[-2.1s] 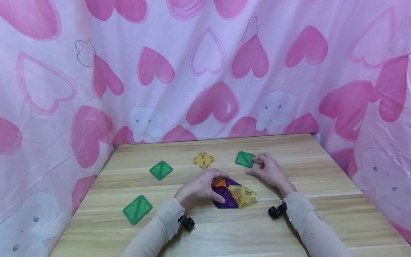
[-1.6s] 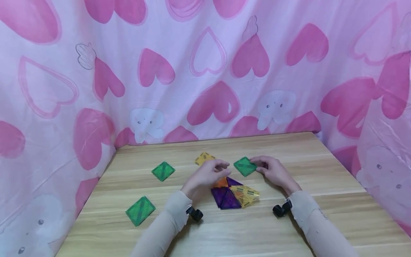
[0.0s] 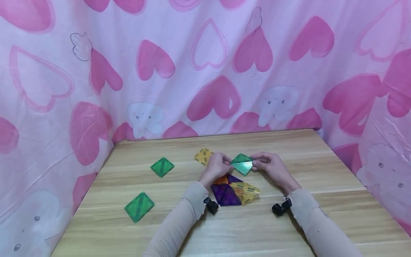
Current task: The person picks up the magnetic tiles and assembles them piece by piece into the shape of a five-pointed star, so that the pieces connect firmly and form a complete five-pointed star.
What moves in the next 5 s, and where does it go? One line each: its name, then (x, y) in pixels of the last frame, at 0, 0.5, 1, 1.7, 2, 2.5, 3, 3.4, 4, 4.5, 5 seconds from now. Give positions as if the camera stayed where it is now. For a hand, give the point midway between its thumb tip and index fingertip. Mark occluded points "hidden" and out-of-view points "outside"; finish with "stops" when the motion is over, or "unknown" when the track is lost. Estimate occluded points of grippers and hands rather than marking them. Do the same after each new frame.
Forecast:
green magnetic tile piece: (242, 164) (243, 165) (245, 166) (243, 171) (243, 174) (243, 175) (240, 171) (232, 165) (233, 165) (232, 167) (230, 170)
left hand: (233, 166) (236, 160) (237, 164) (231, 185) (233, 184) (234, 184) (233, 181) (228, 175) (223, 169) (210, 165) (209, 165)
right hand: (253, 161) (254, 160) (254, 161) (253, 164) (251, 166) (250, 165) (250, 161) (249, 164) (251, 175) (250, 178) (250, 164)

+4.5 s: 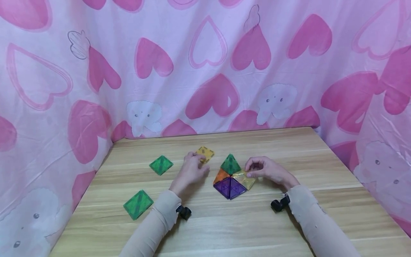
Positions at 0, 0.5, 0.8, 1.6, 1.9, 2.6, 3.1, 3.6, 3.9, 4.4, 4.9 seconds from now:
yellow magnetic tile piece: (205, 153) (205, 152) (206, 152) (221, 152) (223, 152) (226, 153) (229, 151) (231, 150) (231, 149) stops
left hand: (208, 163) (208, 163) (210, 162) (215, 151) (213, 152) (218, 157) (220, 157) (220, 150) (221, 147) (222, 144) (222, 141)
right hand: (248, 175) (248, 162) (247, 155) (241, 155) (237, 155) (236, 155) (237, 153) (240, 151) (240, 150) (239, 149) (240, 145)

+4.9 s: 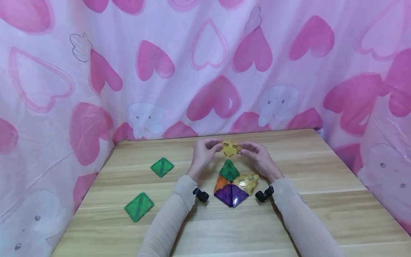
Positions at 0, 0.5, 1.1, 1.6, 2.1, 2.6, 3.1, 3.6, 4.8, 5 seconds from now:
purple, orange and yellow magnetic tile assembly: (233, 191) (233, 191) (233, 188) (232, 186) (232, 186) (228, 175) (233, 162) (236, 158) (240, 158) (240, 158)
green magnetic tile piece: (229, 171) (229, 171) (236, 168) (235, 167) (235, 167) (237, 161) (247, 155) (249, 155) (255, 154) (256, 154)
yellow magnetic tile piece: (231, 148) (217, 152) (217, 167) (217, 170) (217, 170) (220, 158) (233, 146) (237, 143) (242, 143) (242, 143)
green magnetic tile piece: (162, 168) (162, 168) (162, 168) (162, 168) (162, 168) (162, 168) (162, 168) (164, 166) (181, 171) (184, 170)
left hand: (223, 143) (206, 148) (207, 160) (208, 165) (210, 160) (198, 149) (172, 152) (166, 166) (175, 171) (179, 171)
right hand: (241, 147) (233, 158) (236, 159) (237, 158) (237, 158) (243, 154) (256, 149) (260, 148) (241, 133) (218, 150)

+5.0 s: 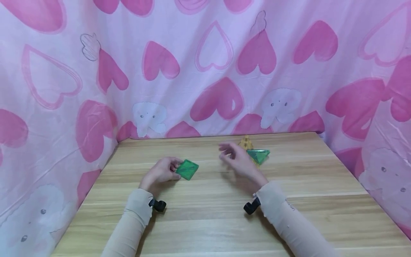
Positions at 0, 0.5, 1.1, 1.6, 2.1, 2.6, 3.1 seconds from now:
green magnetic tile piece: (187, 169) (200, 172) (202, 173) (202, 174) (203, 171) stops
left hand: (181, 171) (192, 175) (194, 176) (195, 173) (195, 166) (193, 164) (192, 165)
right hand: (220, 151) (210, 172) (210, 173) (211, 169) (213, 167) (211, 167) (240, 139)

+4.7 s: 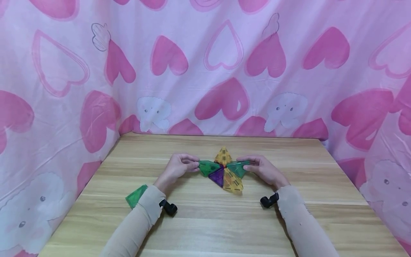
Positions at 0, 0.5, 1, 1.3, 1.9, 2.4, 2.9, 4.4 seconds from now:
purple, orange and yellow magnetic tile assembly: (223, 177) (224, 177) (233, 173) (236, 171) (240, 168) stops
green magnetic tile piece: (238, 168) (238, 168) (245, 163) (248, 161) (252, 160) stops
yellow magnetic tile piece: (223, 156) (223, 156) (229, 153) (231, 151) (237, 150) stops
green magnetic tile piece: (209, 168) (209, 166) (218, 164) (221, 163) (226, 159) stops
green magnetic tile piece: (136, 196) (136, 196) (136, 196) (136, 196) (136, 196) (143, 200) (160, 191) (205, 181)
left hand: (198, 163) (199, 159) (194, 156) (186, 156) (166, 173) (143, 191) (157, 188) (200, 184)
right hand: (241, 165) (241, 165) (249, 158) (253, 155) (255, 153) (256, 153) (255, 153) (258, 139)

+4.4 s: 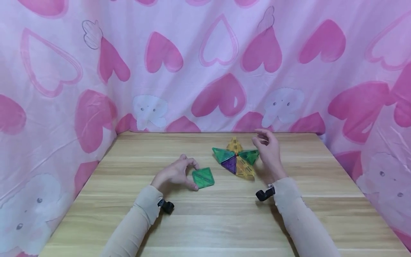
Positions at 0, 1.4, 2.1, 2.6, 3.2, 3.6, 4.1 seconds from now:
green magnetic tile piece: (203, 178) (203, 181) (202, 178) (202, 170) (202, 170) (202, 167) (203, 161)
left hand: (198, 181) (197, 182) (197, 182) (197, 170) (195, 162) (195, 161) (195, 158)
right hand: (255, 134) (205, 180) (204, 174) (206, 169) (208, 168) (209, 166) (218, 151)

